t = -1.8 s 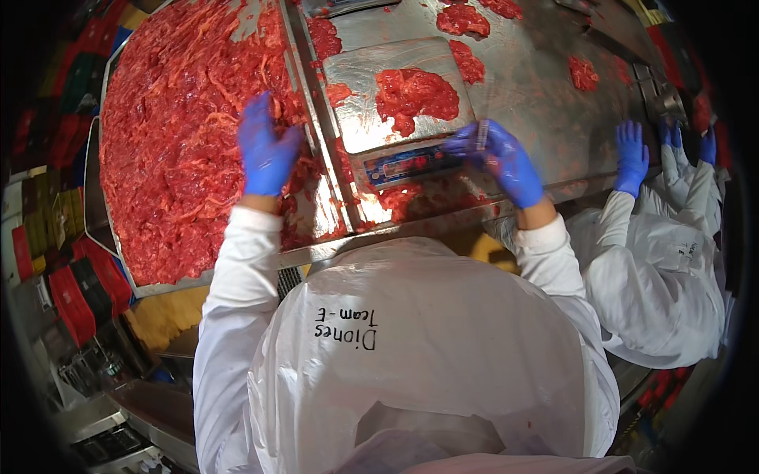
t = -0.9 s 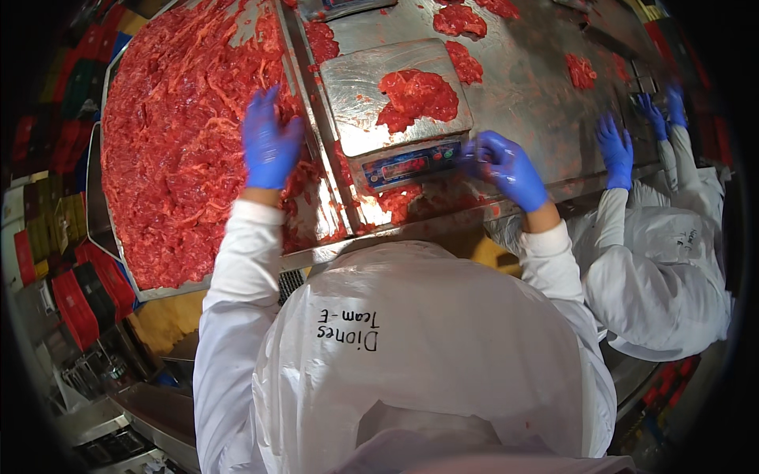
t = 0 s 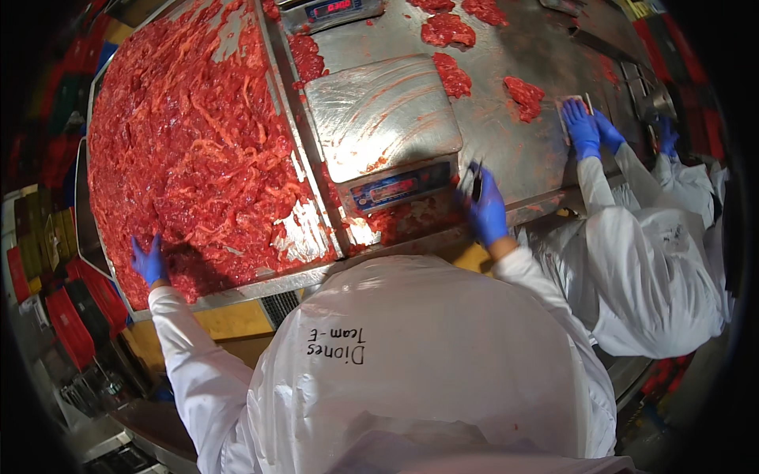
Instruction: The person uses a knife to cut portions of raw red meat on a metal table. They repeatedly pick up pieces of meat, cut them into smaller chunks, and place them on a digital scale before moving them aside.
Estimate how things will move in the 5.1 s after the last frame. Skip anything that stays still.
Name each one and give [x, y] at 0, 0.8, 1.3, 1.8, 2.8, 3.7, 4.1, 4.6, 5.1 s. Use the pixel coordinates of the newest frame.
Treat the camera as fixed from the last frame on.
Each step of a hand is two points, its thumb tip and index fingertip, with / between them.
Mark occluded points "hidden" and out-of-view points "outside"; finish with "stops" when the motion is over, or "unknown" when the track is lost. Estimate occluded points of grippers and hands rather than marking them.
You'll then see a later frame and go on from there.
metal scissors: [473, 180] [465, 187] [449, 196] [448, 197] [425, 148] [453, 191] [462, 197] [491, 175] [372, 185]
raw meat portion: hidden [301, 204] [329, 179] [387, 132] stops
left hand: [157, 235]/[135, 236] [297, 203]/[302, 188] [279, 190]/[280, 188] [312, 142]/[307, 115] [318, 174]/[308, 141] [347, 229]/[346, 223] [357, 237]/[362, 231] [266, 158]/[260, 140] [314, 140]/[319, 94]
right hand: [455, 192]/[478, 164] [447, 205]/[462, 181] [436, 214]/[445, 187] [435, 214]/[446, 190] [426, 168]/[415, 177] [445, 226]/[436, 212] [454, 216]/[443, 213] [470, 199]/[466, 187] [359, 198]/[361, 163]

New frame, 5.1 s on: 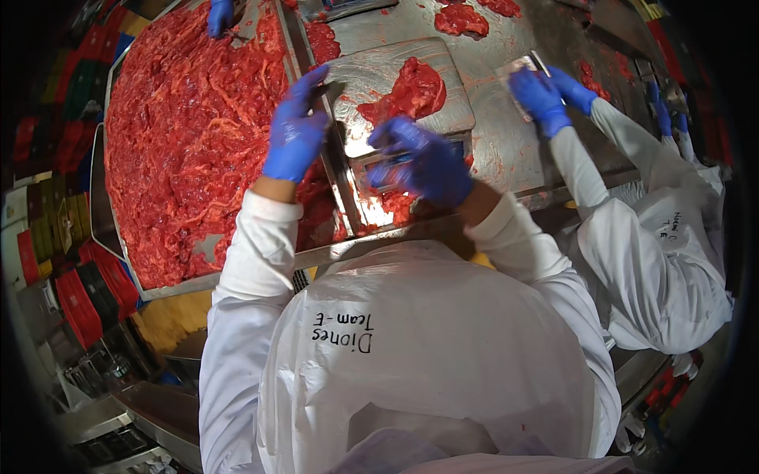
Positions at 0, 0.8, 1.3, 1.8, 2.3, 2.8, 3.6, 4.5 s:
metal scissors: [385, 160] [471, 186] [467, 184] [472, 177] [402, 144] [393, 138] [459, 124] [376, 162]
raw meat portion: hidden [311, 152] [388, 88] [404, 98] [383, 94] [390, 98] stops
left hand: [331, 116]/[336, 73] [306, 166]/[305, 145] [322, 201]/[319, 191] [400, 108]/[395, 99] [334, 143]/[332, 129] [334, 192]/[339, 184] [315, 164]/[314, 157] [343, 135]/[336, 132]
right hand: [373, 171]/[376, 139] [459, 196]/[474, 173] [454, 194]/[470, 170] [457, 193]/[470, 171] [412, 181]/[415, 177] [402, 167]/[397, 165] [442, 159]/[440, 146] [385, 190]/[389, 176]

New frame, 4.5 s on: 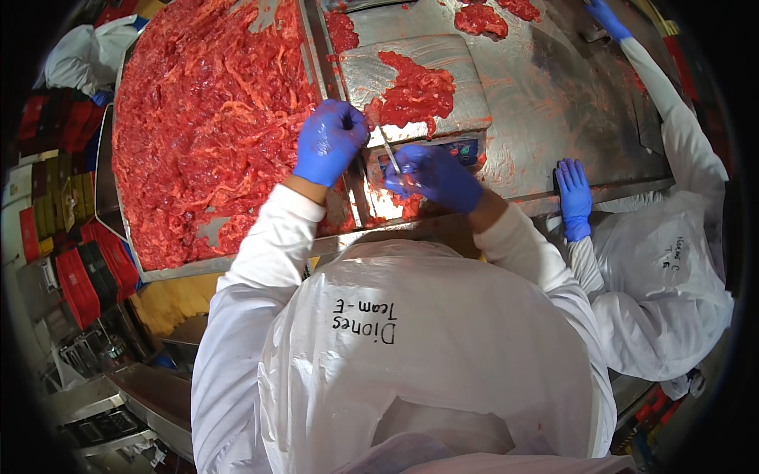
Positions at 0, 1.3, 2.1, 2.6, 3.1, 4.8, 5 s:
metal scissors: [390, 155] [423, 156] [345, 159] [423, 156] [429, 164] [475, 188] [471, 184]
raw meat portion: [414, 94] [418, 96] [418, 96] [422, 103] [429, 104] [531, 71] [531, 71]
left hand: [358, 126]/[351, 122] [279, 168]/[275, 157] [340, 116]/[341, 105] [380, 119]/[376, 113] [369, 124]/[366, 124] [407, 97]/[398, 94] [369, 116]/[368, 91]
right hand: [398, 184]/[402, 170] [425, 180]/[421, 179] [356, 209]/[346, 155] [421, 169]/[416, 170] [428, 170]/[417, 175] [464, 199]/[469, 185] [454, 199]/[465, 184]

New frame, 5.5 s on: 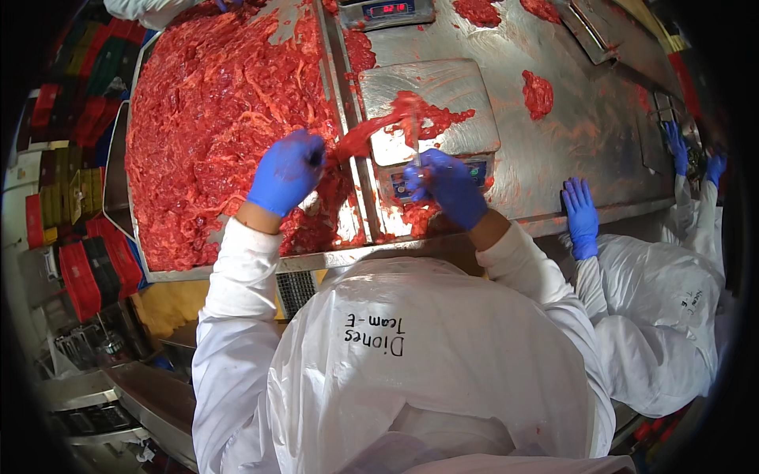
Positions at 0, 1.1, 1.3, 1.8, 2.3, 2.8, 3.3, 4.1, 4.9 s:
metal scissors: [416, 152] [480, 209] [481, 208] [386, 144] [481, 165] [477, 126] [380, 138] [505, 194] [487, 203]
raw meat portion: [409, 121] [437, 115] [438, 114] [438, 114] [438, 114] [449, 113] [539, 102] stops
left hand: [320, 160]/[318, 158] [392, 142]/[399, 124] [316, 131]/[316, 128] [365, 160]/[360, 146] [369, 126]/[365, 116] [418, 158]/[399, 101] [340, 145]/[333, 124] [316, 138]/[308, 138] [387, 162]/[388, 143]
right hand: [410, 172]/[415, 178] [471, 217]/[478, 205] [472, 214]/[480, 203] [386, 158]/[390, 164] [497, 180]/[472, 193] [459, 134]/[481, 101] [380, 166]/[385, 116] [486, 202]/[503, 185] [475, 215]/[488, 191]

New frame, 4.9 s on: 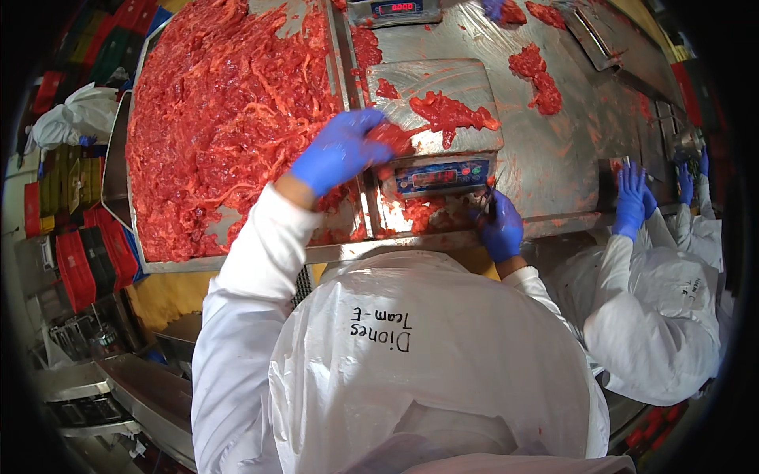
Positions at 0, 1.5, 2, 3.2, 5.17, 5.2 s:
metal scissors: [486, 201] [412, 186] [463, 205] [459, 203] [479, 114] [474, 107]
left hand: [389, 157]/[390, 138] [344, 149]/[340, 137] [362, 245]/[356, 228] [350, 201]/[353, 195] [379, 109]/[371, 81] [400, 122]/[396, 96]
right hand: [474, 213]/[487, 190] [420, 211]/[421, 205] [460, 228]/[465, 198] [453, 227]/[460, 207] [477, 136]/[463, 129] [472, 130]/[459, 124]

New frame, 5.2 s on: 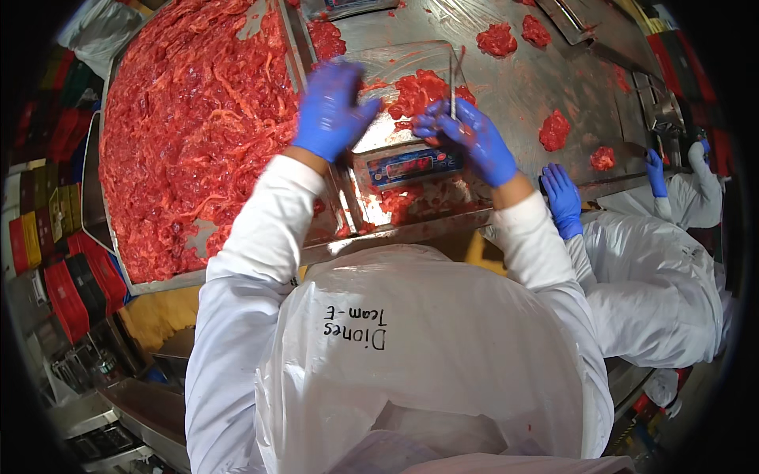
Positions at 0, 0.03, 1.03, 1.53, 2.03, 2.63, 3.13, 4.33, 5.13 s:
metal scissors: [453, 95] [448, 88] [466, 180] [455, 186] [459, 182] [465, 185] [415, 138] [379, 140] [429, 135]
raw meat portion: [423, 95] [417, 94] [528, 87] stops
raw meat portion: hidden hidden hidden [307, 210] [319, 201] [399, 90] [396, 99] [397, 101] [405, 99]
left hand: [348, 98]/[338, 70] [371, 109]/[366, 83] [172, 188]/[157, 187] [303, 218]/[296, 210] [308, 198]/[310, 185] [360, 87]/[360, 55] [364, 132]/[358, 123] [345, 198]/[340, 188] [364, 132]/[358, 129]
right hand: [453, 117]/[438, 111] [448, 112]/[433, 106] [457, 194]/[475, 168] [449, 201]/[463, 171] [446, 197]/[463, 170] [466, 188]/[471, 173] [417, 164]/[423, 161] [377, 162]/[384, 168] [428, 165]/[426, 166]

